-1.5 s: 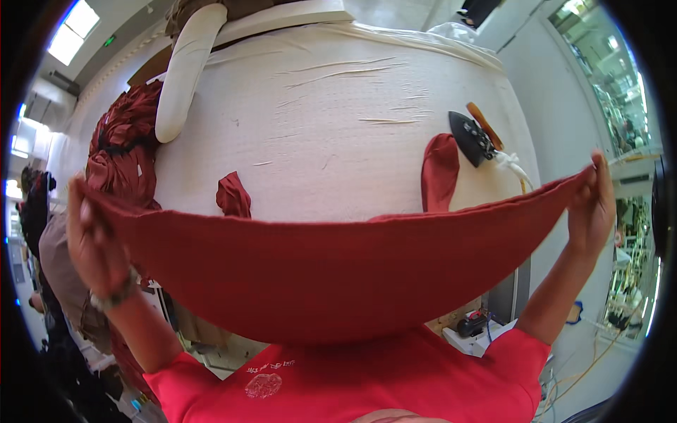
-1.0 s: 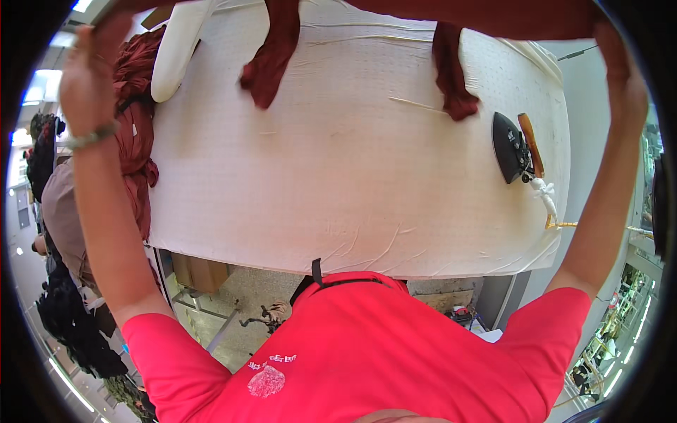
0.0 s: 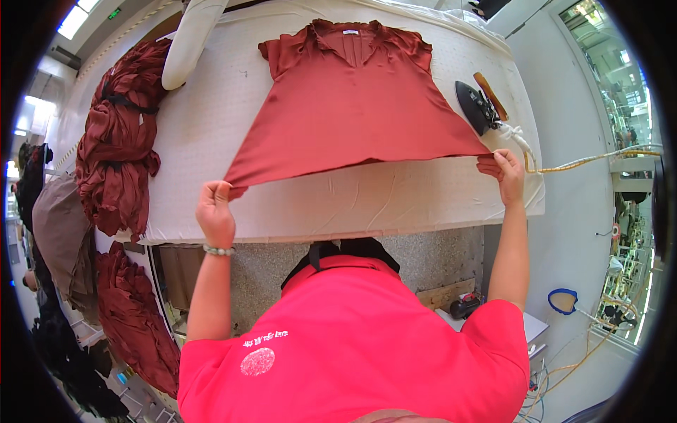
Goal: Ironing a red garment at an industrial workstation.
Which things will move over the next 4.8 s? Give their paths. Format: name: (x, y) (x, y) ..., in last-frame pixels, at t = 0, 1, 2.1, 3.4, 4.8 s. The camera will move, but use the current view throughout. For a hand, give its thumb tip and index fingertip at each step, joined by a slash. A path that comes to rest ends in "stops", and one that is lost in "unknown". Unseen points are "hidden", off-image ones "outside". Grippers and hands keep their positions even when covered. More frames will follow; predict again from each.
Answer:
dark red satin blouse: (354, 106) (351, 127) (353, 104) (351, 93) (358, 112)
left hand: (224, 183)/(229, 187) (246, 66)/(248, 71) (316, 37)/(309, 34) (339, 44)/(338, 37) (361, 184)/(361, 184)
right hand: (496, 154)/(491, 152) (459, 62)/(466, 56) (380, 38)/(386, 30) (361, 40)/(362, 33) (451, 175)/(453, 180)

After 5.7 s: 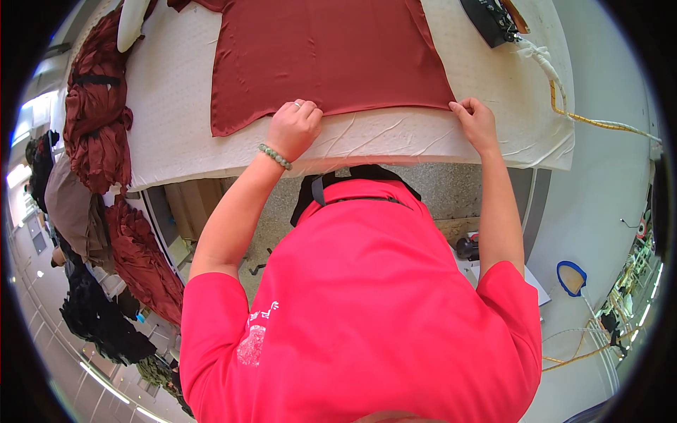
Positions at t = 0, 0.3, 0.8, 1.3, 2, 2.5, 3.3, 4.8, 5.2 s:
dark red satin blouse: (323, 32) (315, 35) (313, 38) (311, 38) (314, 30) (309, 34) (307, 48) (311, 29) (311, 18)
left hand: (314, 118)/(315, 118) (316, 121)/(316, 120) (227, 113)/(218, 111) (221, 141)/(217, 147) (243, 110)/(246, 91) outside outside (272, 38)/(268, 14) outside
right hand: (452, 103)/(458, 111) (451, 107)/(460, 111) (325, 117)/(349, 111) (328, 120)/(354, 111) (331, 123)/(349, 115) (340, 129)/(340, 132) (325, 119)/(320, 127) (349, 29)/(350, 4) outside

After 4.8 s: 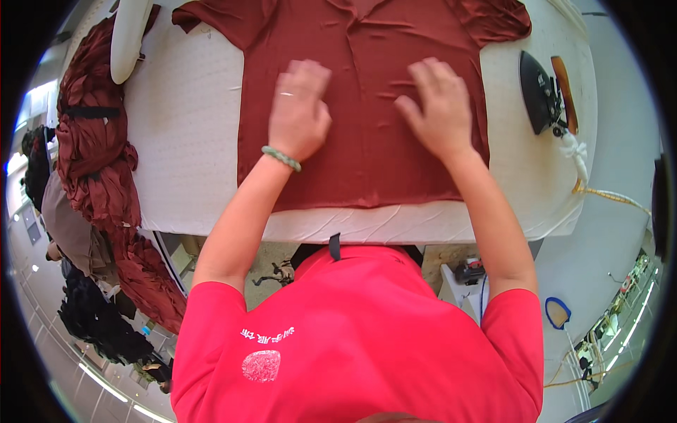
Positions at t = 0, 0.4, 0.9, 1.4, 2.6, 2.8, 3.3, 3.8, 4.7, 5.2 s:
dark red satin blouse: (362, 95) (361, 77) (362, 63) (342, 60) (339, 66) (340, 60) (332, 63) (362, 64) stops
black steam iron with wooden handle: (544, 93) (544, 93) (544, 93) (544, 93) (544, 93) (544, 93) (544, 93) (544, 93) (544, 93) (495, 55)
left hand: (313, 96)/(310, 64) (315, 31)/(328, 11) outside outside outside outside outside outside outside outside
right hand: (404, 101)/(411, 72) (400, 5)/outside outside (355, 34)/outside unknown

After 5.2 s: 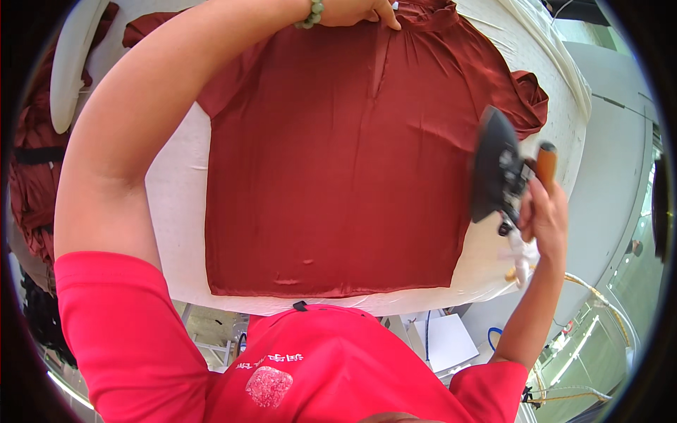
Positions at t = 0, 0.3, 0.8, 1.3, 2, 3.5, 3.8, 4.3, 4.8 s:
dark red satin blouse: (354, 148) (342, 142) (337, 135) (345, 136) (343, 132) (365, 225) (363, 206) (363, 209) (358, 229)
black steam iron with wooden handle: (505, 169) (401, 100) (393, 117) (402, 152) (400, 129) (494, 245) stops
left hand: (377, 16)/(392, 29) (377, 19)/(392, 28) (377, 18)/(397, 26) (375, 17)/(396, 26) (324, 161)/(339, 151) (340, 294)/(342, 283) (339, 280)/(337, 278) (332, 283)/(335, 283) (338, 298)/(342, 294)
right hand: (528, 172)/(523, 180) (416, 84)/(430, 103) (402, 117)/(423, 116) (407, 164)/(438, 139) (411, 118)/(422, 139) (503, 256)/(515, 250) (446, 260)/(444, 260) (449, 258)/(446, 260) (459, 268)/(465, 264)

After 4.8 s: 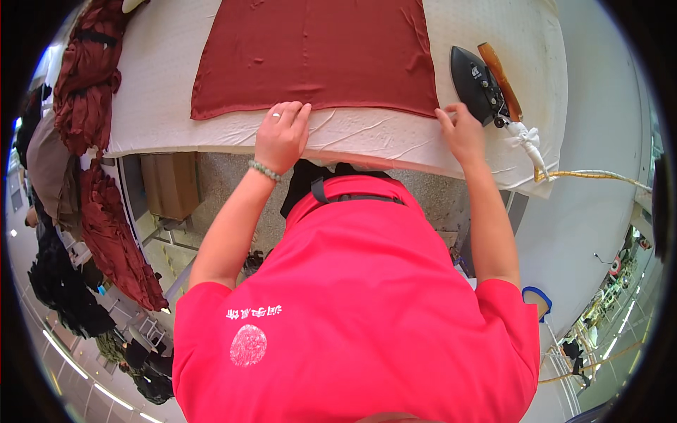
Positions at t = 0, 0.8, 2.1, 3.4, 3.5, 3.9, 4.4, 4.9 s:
dark red satin blouse: (312, 32) (313, 44) (313, 45) (312, 64) (314, 62) (315, 66) (307, 55) (319, 32)
black steam iron with wooden handle: (482, 85) (403, 105) (424, 133) (269, 125) (255, 124) (224, 120) (255, 112) (280, 68)
left hand: (304, 123)/(306, 108) (300, 103)/(304, 111) (221, 104)/(215, 108) (201, 120)/(196, 117) (201, 119)/(196, 116) (196, 118)/(193, 117) (198, 120)/(198, 124) (189, 121)/(191, 125)
right hand: (446, 110)/(453, 109) (415, 100)/(428, 80) (422, 144)/(444, 134) (258, 133)/(291, 116) (243, 135)/(274, 115) (209, 148)/(232, 129) (239, 133)/(263, 106) (288, 60)/(309, 43)

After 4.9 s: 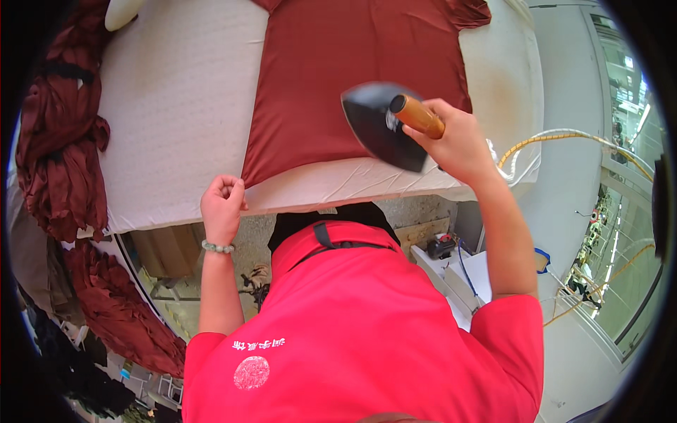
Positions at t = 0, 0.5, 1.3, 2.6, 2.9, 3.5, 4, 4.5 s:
dark red satin blouse: (354, 63) (343, 54) (330, 79) (365, 73) (370, 103) stops
black steam iron with wooden handle: (389, 124) (418, 85) (487, 87) (508, 109) (508, 109) (460, 135) (448, 162) (502, 132)
left hand: (241, 178)/(241, 183) (245, 122)/(236, 133) (227, 150)/(221, 157) (439, 120)/(451, 104) (435, 184)/(449, 159) (383, 154)/(377, 140) (377, 148)/(374, 132) (382, 153)/(382, 136)
right hand: (408, 121)/(420, 103) (427, 68)/(431, 60) (491, 84)/(494, 83) (464, 149)/(465, 150) (518, 105)/(528, 99) (476, 138)/(481, 119) (462, 165)/(463, 147) (510, 128)/(515, 124)

